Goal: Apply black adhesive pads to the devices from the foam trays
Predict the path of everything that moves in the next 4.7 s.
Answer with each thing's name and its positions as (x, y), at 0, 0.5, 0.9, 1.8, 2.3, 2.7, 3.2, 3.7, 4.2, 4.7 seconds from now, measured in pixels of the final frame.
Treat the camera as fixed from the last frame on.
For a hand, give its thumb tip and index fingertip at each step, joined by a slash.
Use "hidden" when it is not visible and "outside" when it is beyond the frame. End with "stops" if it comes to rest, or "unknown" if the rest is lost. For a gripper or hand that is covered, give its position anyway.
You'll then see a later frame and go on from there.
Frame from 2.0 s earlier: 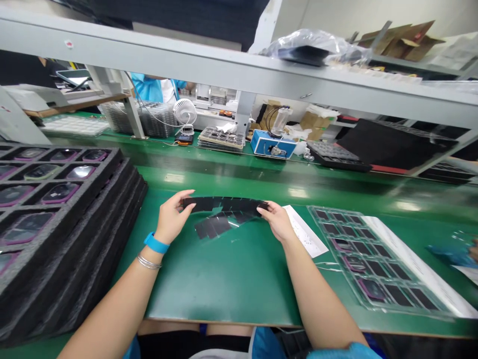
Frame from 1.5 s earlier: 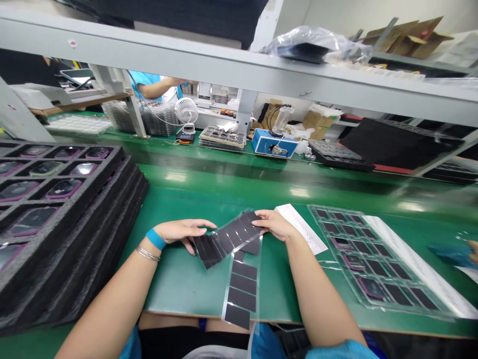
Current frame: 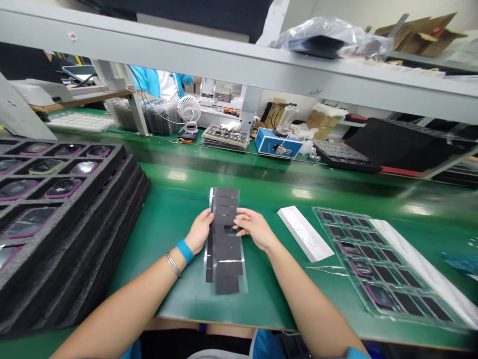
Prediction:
clear strip of black adhesive pads: (214, 239) (220, 235) (219, 235) (224, 242) stops
left hand: (219, 213)/(221, 210) (222, 215)/(223, 208) (216, 212)/(216, 207) (208, 218)/(212, 205) (205, 214)/(204, 200) (202, 217)/(205, 207) (203, 217)/(205, 205) (197, 219)/(206, 208) stops
right hand: (233, 221)/(234, 210) (230, 217)/(232, 204) (224, 230)/(224, 213) (231, 232)/(227, 220) (240, 223)/(241, 207) (237, 228)/(229, 219) (235, 229)/(229, 219) (233, 228)/(232, 216) unknown

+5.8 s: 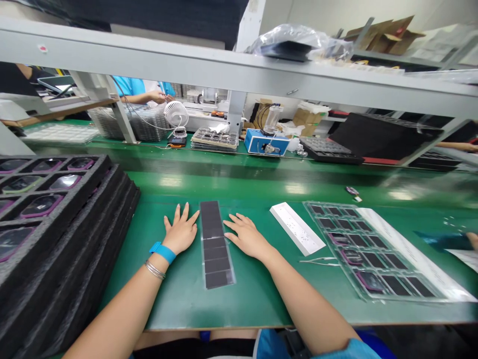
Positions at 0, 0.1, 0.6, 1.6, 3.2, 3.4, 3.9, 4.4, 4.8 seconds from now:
small purple watch device: (352, 190) (352, 190) (352, 190) (352, 190) (332, 184) (317, 179) hidden (196, 211) (210, 212)

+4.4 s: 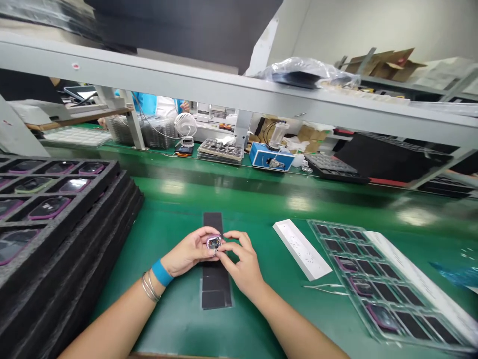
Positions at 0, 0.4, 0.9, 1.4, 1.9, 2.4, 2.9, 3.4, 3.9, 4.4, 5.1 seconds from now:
small purple watch device: (214, 244) (216, 245) (215, 247) (216, 247) (218, 246) (217, 246) (216, 245) (218, 243) (224, 243) (221, 249) (219, 247)
right hand: (220, 252)/(217, 252) (221, 250)/(218, 250) (217, 253)/(217, 252) (217, 253)/(217, 254) (219, 252)/(216, 253) (219, 252)/(215, 252) (219, 252)/(216, 253) (224, 250)/(219, 250) (265, 231)/(259, 231) (261, 226)/(259, 224) (226, 248)/(222, 250)

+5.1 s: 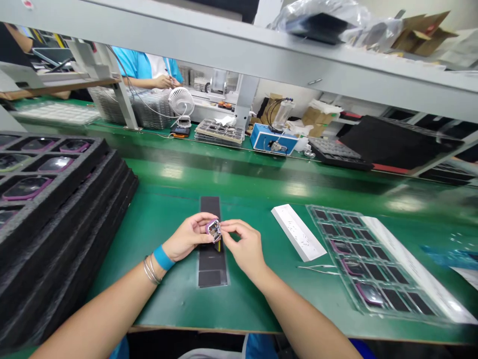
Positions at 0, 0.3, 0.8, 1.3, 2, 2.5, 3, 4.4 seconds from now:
small purple watch device: (214, 230) (212, 228) (215, 241) (214, 235) (208, 224) (216, 241) (212, 234) (196, 216)
left hand: (215, 240)/(216, 218) (214, 234)/(215, 217) (217, 241)/(223, 231) (214, 236)/(220, 224) (207, 224)/(210, 212) (217, 241)/(223, 231) (217, 228)/(217, 225) (198, 212)/(197, 211)
right hand: (223, 230)/(219, 233) (221, 231)/(214, 232) (219, 233)/(217, 235) (219, 232)/(218, 219) (225, 233)/(222, 219) (223, 230)/(220, 219) (224, 221)/(221, 214) (209, 229)/(205, 228)

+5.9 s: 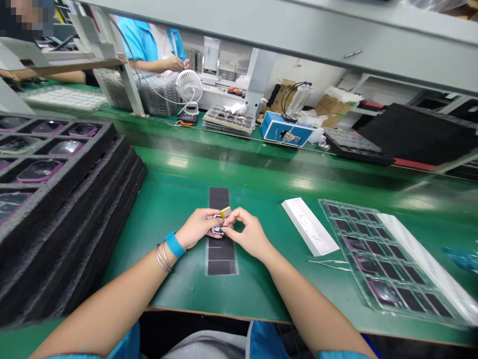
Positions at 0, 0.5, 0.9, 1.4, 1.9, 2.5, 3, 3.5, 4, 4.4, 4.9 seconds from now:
small purple watch device: (217, 224) (217, 225) (219, 226) (218, 224) (221, 218) (220, 218) (204, 202) (210, 207) (219, 214) (216, 208) (215, 207)
metal tweezers: (329, 263) (329, 263) (329, 263) (329, 263) (329, 263) (329, 263) (329, 263) (329, 263) (331, 263) (327, 272) (260, 189)
left hand: (229, 221)/(229, 220) (229, 221)/(228, 220) (229, 221)/(229, 220) (226, 221)/(229, 217) (226, 218)/(227, 208) (227, 220)/(229, 204) (211, 208)/(205, 185) (216, 213)/(217, 194) (225, 220)/(227, 205) (218, 207)/(221, 198) (215, 206)/(219, 199)
right hand: (224, 227)/(229, 225) (223, 229)/(225, 228) (228, 213)/(226, 212) (225, 218)/(221, 219) (221, 222)/(221, 213) (221, 225)/(221, 205) (231, 213)/(231, 202) (236, 210)/(233, 202) (350, 280)/(332, 266) (346, 281)/(340, 287) (248, 200)/(255, 199)

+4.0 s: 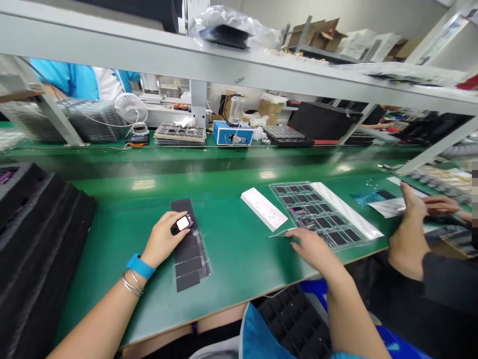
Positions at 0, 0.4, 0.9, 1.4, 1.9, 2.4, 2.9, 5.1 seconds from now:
small purple watch device: (181, 224) (175, 219) (174, 219) (173, 219) (173, 220) (178, 221) (231, 191) (280, 199)
metal tweezers: (282, 233) (281, 242) (204, 191) (201, 203) (198, 204) (208, 212) (221, 215) (209, 209)
left hand: (188, 228)/(188, 213) (176, 218)/(180, 208) (175, 218)/(177, 210) (175, 217)/(177, 210) (175, 219)/(177, 211) (187, 231)/(180, 204) (186, 225)/(177, 204) unknown
right hand: (296, 241)/(284, 235) (293, 243)/(292, 249) (195, 203)/(204, 200) (189, 212)/(196, 210) (189, 214)/(195, 211) (195, 212)/(199, 216) (231, 192)/(231, 184) (210, 211)/(207, 207)

